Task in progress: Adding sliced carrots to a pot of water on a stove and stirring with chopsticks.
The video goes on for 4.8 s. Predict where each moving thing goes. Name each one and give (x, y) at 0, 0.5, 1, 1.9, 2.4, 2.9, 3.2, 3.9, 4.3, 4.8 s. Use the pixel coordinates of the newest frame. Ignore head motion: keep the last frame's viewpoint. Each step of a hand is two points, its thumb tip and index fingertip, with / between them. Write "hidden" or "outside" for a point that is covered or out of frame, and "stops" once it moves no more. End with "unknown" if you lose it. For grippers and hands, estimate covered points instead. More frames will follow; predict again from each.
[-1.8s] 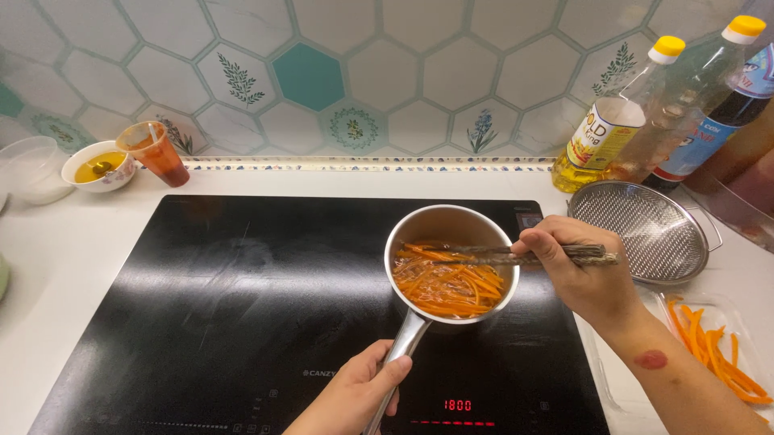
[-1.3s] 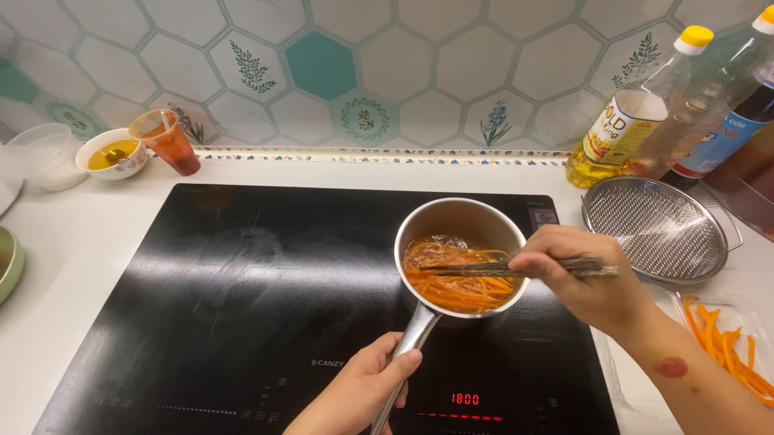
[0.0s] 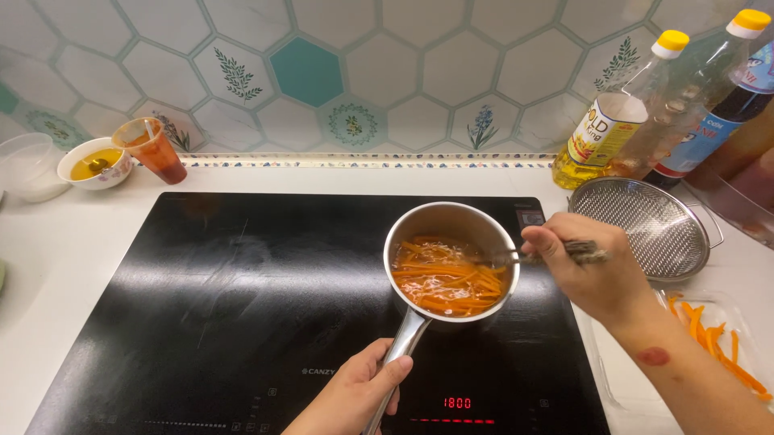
right hand: (528, 235)/(531, 247) (496, 241)/(511, 264) (516, 240)/(527, 258) (531, 220)/(525, 228) (510, 232)/(505, 244) (498, 236)/(498, 237) (511, 239)/(512, 242) (550, 216)/(547, 245) (589, 191)/(575, 223) (576, 208)/(564, 235)

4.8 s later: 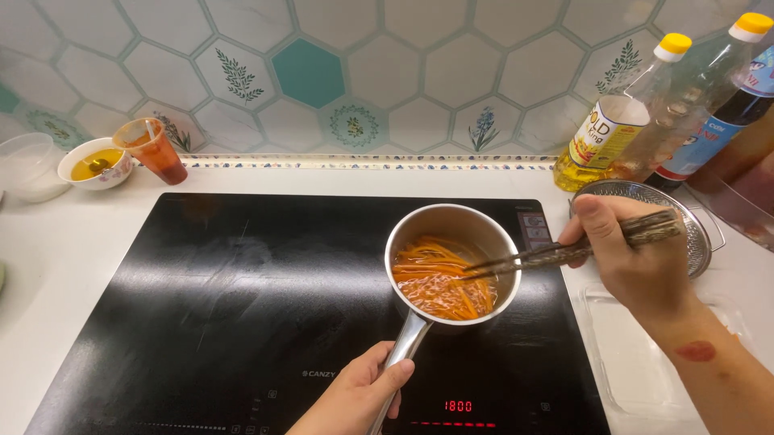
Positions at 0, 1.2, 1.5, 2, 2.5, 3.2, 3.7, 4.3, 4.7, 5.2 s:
right hand: (577, 208)/(564, 235) (521, 243)/(518, 257) (536, 216)/(528, 232) (493, 257)/(491, 255) (518, 255)/(525, 259) (530, 245)/(539, 250) (537, 235)/(541, 250) (541, 225)/(543, 250) (552, 217)/(557, 244) (545, 216)/(550, 246)

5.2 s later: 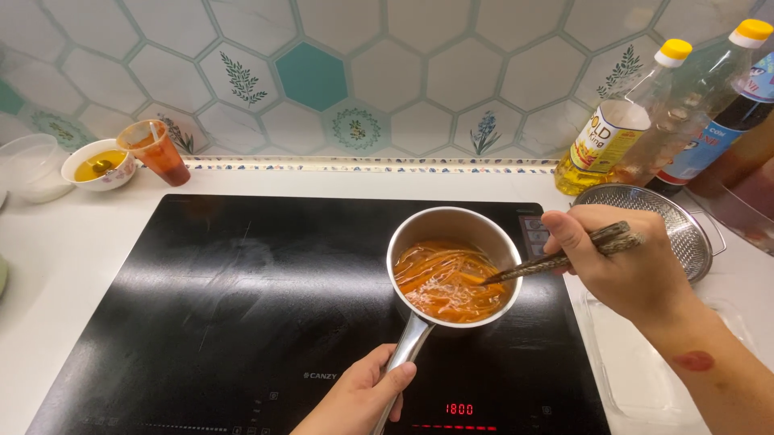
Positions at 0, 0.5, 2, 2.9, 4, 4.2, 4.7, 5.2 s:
right hand: (548, 219)/(553, 248) (538, 232)/(536, 250) (508, 244)/(505, 249) (501, 264)/(501, 269) (525, 242)/(523, 247) (492, 266)/(493, 260) (477, 273)/(478, 266) (509, 245)/(515, 246)

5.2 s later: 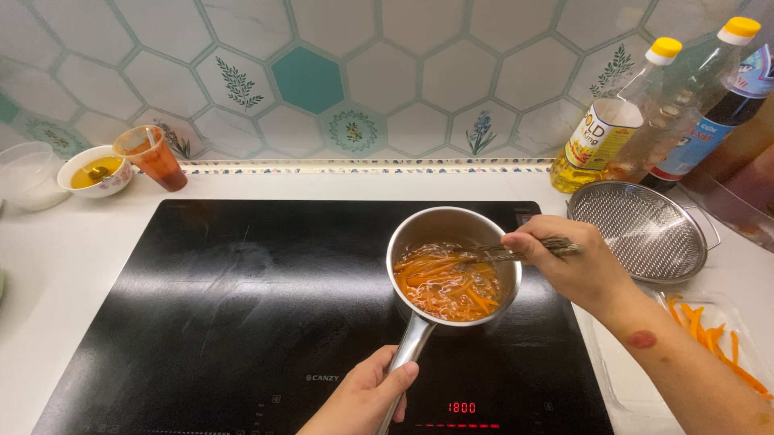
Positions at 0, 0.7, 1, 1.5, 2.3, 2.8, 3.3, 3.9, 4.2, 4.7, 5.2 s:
right hand: (508, 243)/(514, 244) (493, 233)/(489, 246) (494, 233)/(487, 246) (495, 237)/(487, 257) (531, 223)/(525, 239) (533, 218)/(526, 241) (511, 237)/(509, 251) (503, 253)/(498, 262) (527, 236)/(523, 243) (532, 232)/(530, 241) (525, 235)/(530, 240)

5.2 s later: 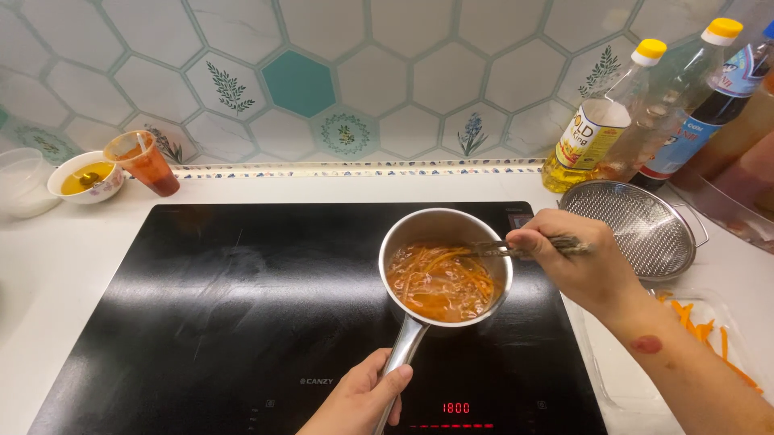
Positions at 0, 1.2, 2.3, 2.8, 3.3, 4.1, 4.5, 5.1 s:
right hand: (515, 236)/(520, 241) (477, 271)/(476, 271) (489, 256)/(490, 260) (505, 240)/(504, 241) (513, 227)/(518, 245) (499, 259)/(498, 268) (535, 220)/(523, 232) (489, 255)/(483, 266)

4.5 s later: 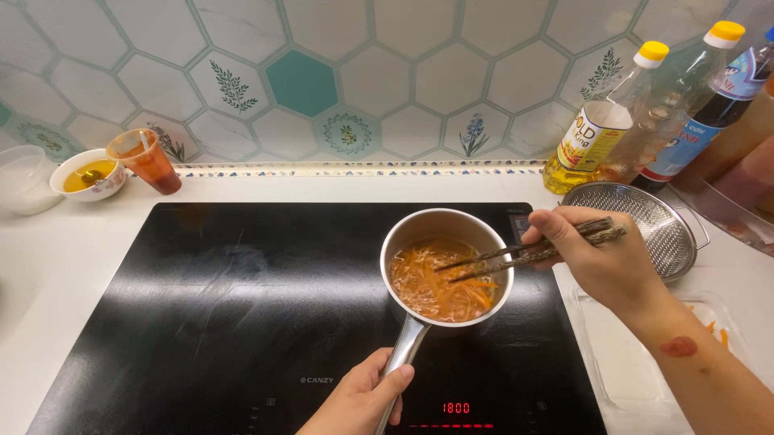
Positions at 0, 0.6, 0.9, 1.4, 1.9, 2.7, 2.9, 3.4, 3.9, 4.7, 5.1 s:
right hand: (538, 221)/(526, 233) (491, 256)/(485, 267) (506, 244)/(499, 251) (505, 246)/(498, 253) (517, 244)/(513, 244) (504, 243)/(502, 250) (498, 254)/(501, 256) (506, 241)/(520, 247) (488, 278)/(488, 276) (507, 246)/(506, 256) (488, 265)/(491, 264)

